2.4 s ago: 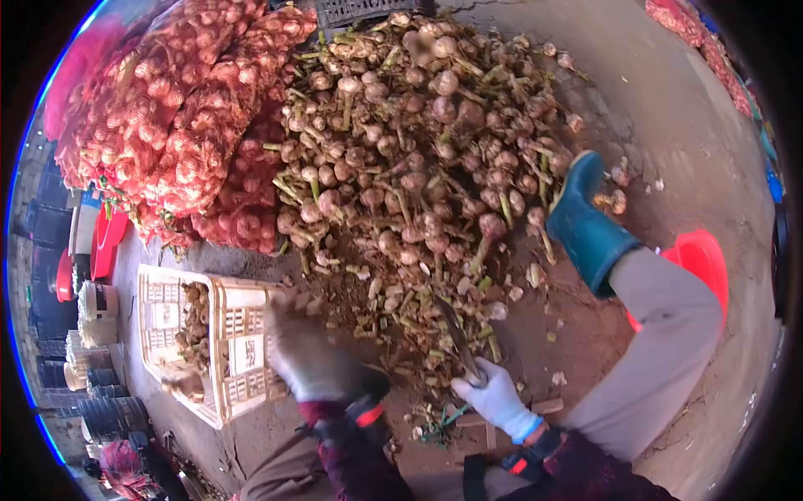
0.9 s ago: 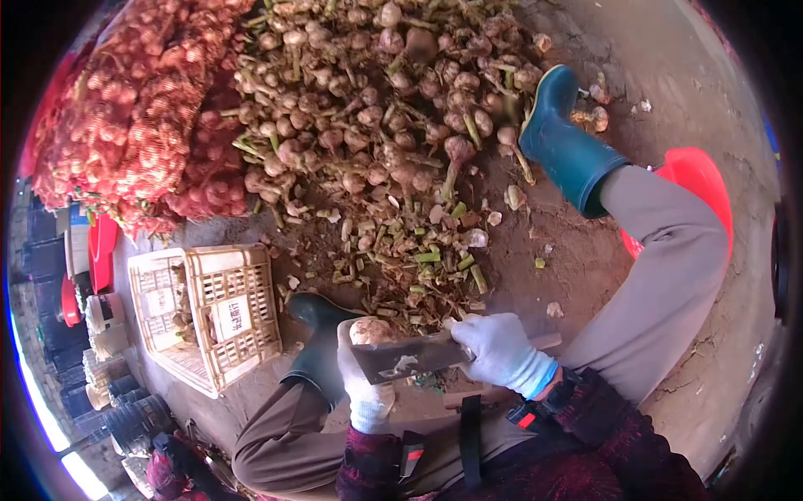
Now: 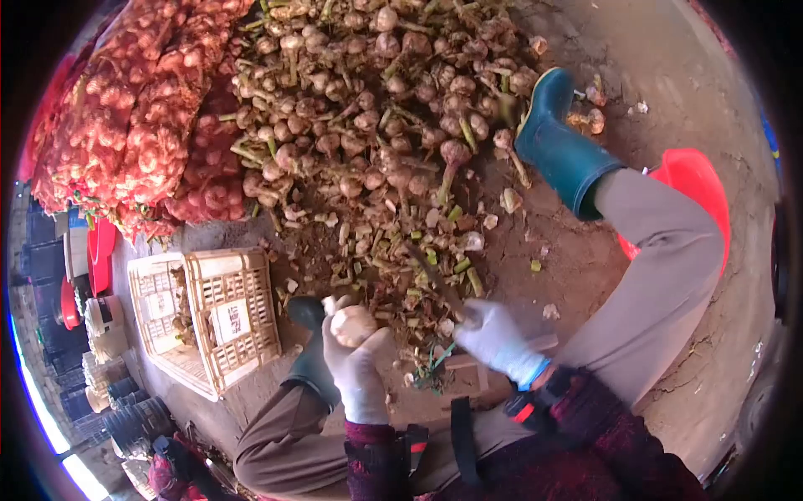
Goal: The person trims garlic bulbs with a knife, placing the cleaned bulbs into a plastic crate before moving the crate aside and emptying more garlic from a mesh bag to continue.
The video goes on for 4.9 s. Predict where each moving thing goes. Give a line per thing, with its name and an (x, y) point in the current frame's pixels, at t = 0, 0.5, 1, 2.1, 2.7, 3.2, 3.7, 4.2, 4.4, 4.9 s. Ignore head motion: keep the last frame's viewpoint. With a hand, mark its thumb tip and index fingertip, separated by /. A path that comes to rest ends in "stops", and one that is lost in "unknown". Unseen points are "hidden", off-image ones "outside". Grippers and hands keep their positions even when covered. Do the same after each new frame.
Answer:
cleaver knife: (439, 283) (416, 303) (439, 272) (397, 367) (414, 314) (437, 299) (440, 298) (399, 340) (440, 302) (425, 288)
garlic bulb: (353, 326) (324, 330) hidden hidden hidden hidden hidden hidden hidden hidden
garlic bulb: hidden hidden hidden (358, 350) (348, 351) (359, 325) (358, 312) hidden hidden hidden
garlic bulb: hidden hidden hidden hidden hidden hidden hidden hidden (406, 244) (381, 271)
left hand: (386, 333)/(349, 300) (302, 341)/(304, 321) (353, 189)/(350, 167) (376, 368)/(353, 330) (373, 361)/(347, 332) (388, 340)/(351, 304) (381, 328)/(357, 299) (242, 314)/(237, 304) (408, 251)/(391, 234) (403, 286)/(384, 253)
right hand: (459, 324)/(463, 319) (445, 341)/(446, 333) (441, 305)/(451, 308) (456, 368)/(459, 354) (452, 335)/(454, 328) (461, 328)/(464, 321) (423, 327)/(432, 328) (420, 356)/(425, 343) (438, 324)/(454, 325) (461, 315)/(466, 305)

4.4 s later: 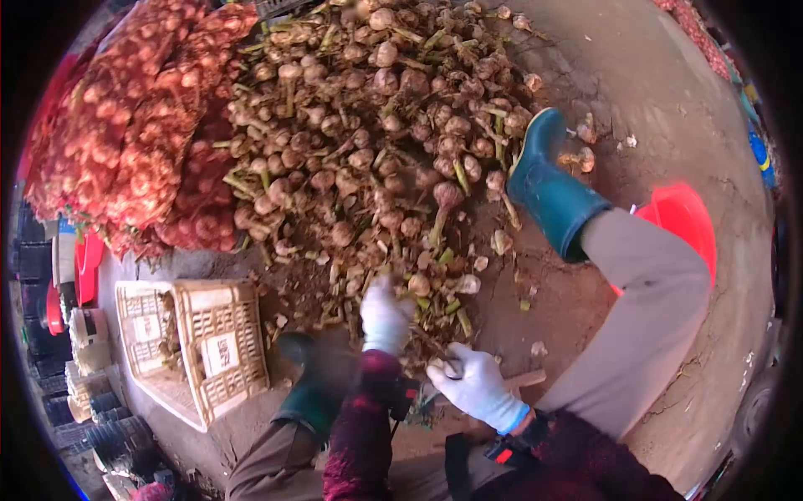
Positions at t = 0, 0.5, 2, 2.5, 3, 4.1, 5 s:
cleaver knife: (434, 348) (418, 335) (404, 368) (413, 360) (419, 337) (389, 409) (389, 392)
garlic bulb: (399, 288) (376, 319) (349, 391) (354, 368) hidden hidden hidden
garlic bulb: (341, 233) (341, 233) (341, 233) (341, 233) (341, 233) (355, 400) (367, 372)
left hand: (401, 295)/(384, 278) (398, 334)/(379, 301) (378, 399)/(341, 370) (357, 378)/(345, 342) (319, 248)/(300, 225) (378, 410)/(351, 389) (386, 386)/(359, 362)
right hand: (432, 370)/(447, 370) (454, 361)/(459, 350) (442, 378)/(447, 372) (429, 386)/(436, 380) (422, 371)/(437, 365) (437, 408)/(438, 395) (440, 395)/(441, 381)

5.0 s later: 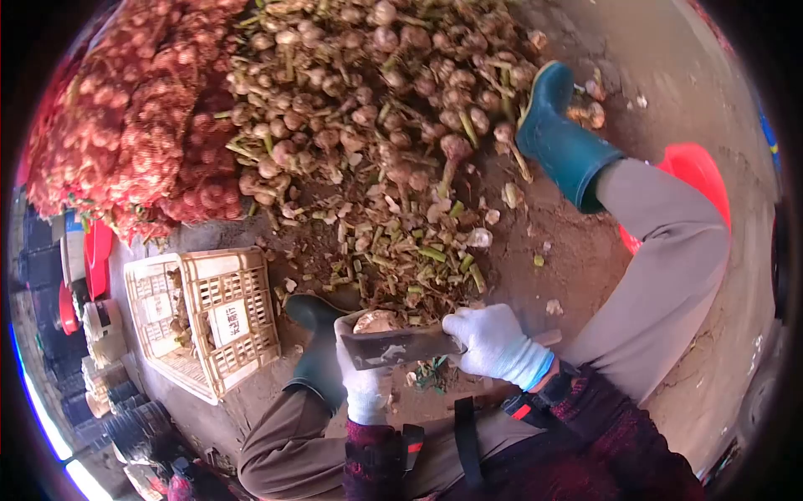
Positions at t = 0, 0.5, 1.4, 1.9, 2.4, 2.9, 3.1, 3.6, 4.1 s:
cleaver knife: (399, 347) (424, 305) (419, 300) (432, 275) (403, 319) (526, 251) (528, 238) (533, 209) (519, 215)
garlic bulb: (375, 326) (376, 346) (172, 343) hidden hidden hidden hidden hidden hidden
garlic bulb: hidden hidden hidden (305, 210) (364, 306) (664, 150) (767, 204) hidden hidden
left hand: (395, 338)/(367, 315) (406, 354)/(370, 328) (221, 288)/(229, 266) (311, 221)/(305, 208) (393, 331)/(362, 286) (683, 213)/(660, 165) (712, 192)/(686, 106) (378, 102)/(351, 93) (399, 190)/(385, 174)
right hand: (453, 350)/(454, 334) (465, 323)/(467, 316) (430, 337)/(436, 330) (430, 302)/(443, 303) (454, 335)/(461, 320) (494, 284)/(488, 295) (502, 276)/(501, 282) (502, 247)/(502, 256) (495, 269)/(498, 272)

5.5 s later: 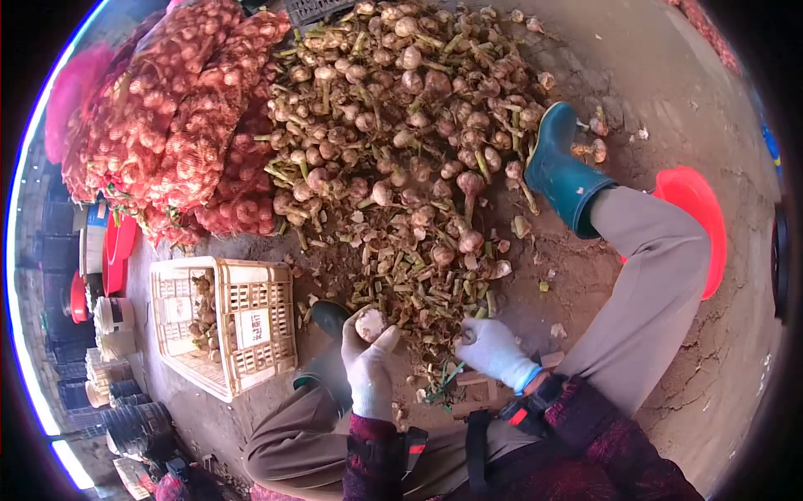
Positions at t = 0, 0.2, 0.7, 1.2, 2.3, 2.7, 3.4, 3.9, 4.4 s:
cleaver knife: (442, 326) (444, 314) (439, 327) (502, 241) (444, 312) (452, 286) (448, 284) (438, 290) (403, 370)
garlic bulb: (442, 254) (442, 254) (442, 254) (433, 251) (371, 350) (382, 310) hidden hidden hidden
garlic bulb: hidden hidden hidden hidden hidden hidden (384, 196) (386, 272) (377, 344)
left hand: (394, 336)/(368, 310) (393, 326)/(371, 305) (289, 330)/(291, 314) (436, 254)/(427, 246) (394, 363)/(353, 318) (398, 325)/(381, 303) (380, 205)/(365, 182) (404, 285)/(384, 254) (395, 364)/(370, 329)
right hand: (461, 343)/(463, 334) (445, 335)/(453, 335) (444, 349)/(448, 341) (485, 288)/(492, 291) (476, 329)/(476, 323) (446, 328)/(454, 329) (453, 319)/(458, 321) (467, 319)/(474, 312) (460, 364)/(458, 353)

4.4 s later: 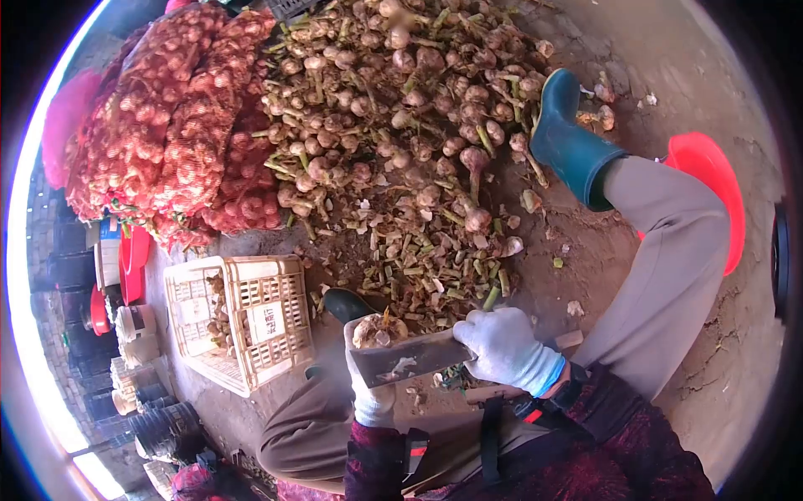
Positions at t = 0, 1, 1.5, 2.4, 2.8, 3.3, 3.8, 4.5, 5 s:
cleaver knife: (408, 358) (401, 358) (431, 314) (450, 309) (445, 303) (448, 279) (428, 280) (418, 348) (452, 309)
garlic bulb: (378, 333) (379, 335) (393, 334) (376, 315) (381, 306) hidden hidden hidden hidden
garlic bulb: (319, 169) (319, 169) (319, 169) (319, 169) (319, 169) (316, 166) (373, 266) (385, 328) (368, 321)
left hand: (394, 354)/(372, 317) (396, 349)/(367, 322) (409, 344)/(390, 322) (406, 331)/(364, 295) (392, 321)/(382, 299) (311, 178)/(309, 179) (386, 276)/(373, 251) (383, 329)/(380, 321) (396, 333)/(365, 303)
right hand: (467, 351)/(464, 339) (455, 356)/(455, 342) (479, 327)/(479, 322) (465, 333)/(469, 325) (450, 333)/(455, 329) (450, 317)/(459, 315) (454, 307)/(464, 300) (463, 345)/(462, 333) (460, 335)/(464, 322)

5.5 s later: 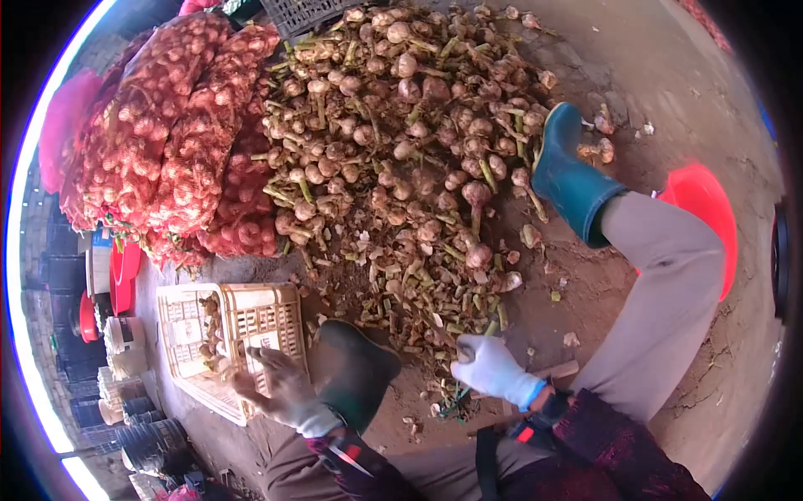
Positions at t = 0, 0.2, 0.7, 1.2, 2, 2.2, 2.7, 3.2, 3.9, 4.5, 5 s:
cleaver knife: (448, 338) (445, 323) (474, 299) (474, 285) (426, 385) (426, 385) (450, 327) (441, 343) (464, 294) (429, 371) (432, 378)
garlic bulb: hidden hidden hidden (402, 237) (393, 362) (391, 363) (385, 374) (400, 358) hidden hidden hidden
garlic bulb: hidden hidden hidden hidden hidden hidden hidden hidden (375, 191) (405, 346) (403, 358)
left hand: (240, 380)/(252, 348) (316, 256)/(325, 263) (371, 218)/(376, 222) (406, 254)/(406, 239) (400, 367)/(389, 350) (407, 369)/(386, 355) (409, 375)/(378, 354) (398, 362)/(390, 336) (374, 186)/(368, 189) (430, 374)/(397, 328) (419, 374)/(397, 349)
right hand: (453, 365)/(457, 361) (456, 357)/(461, 355) (471, 340)/(479, 342) (473, 328)/(480, 323) (481, 384)/(482, 372) (476, 381)/(473, 370) (488, 352)/(487, 343) (454, 375)/(458, 371) (460, 332)/(466, 332) (480, 375)/(487, 361) (475, 373)/(475, 362)

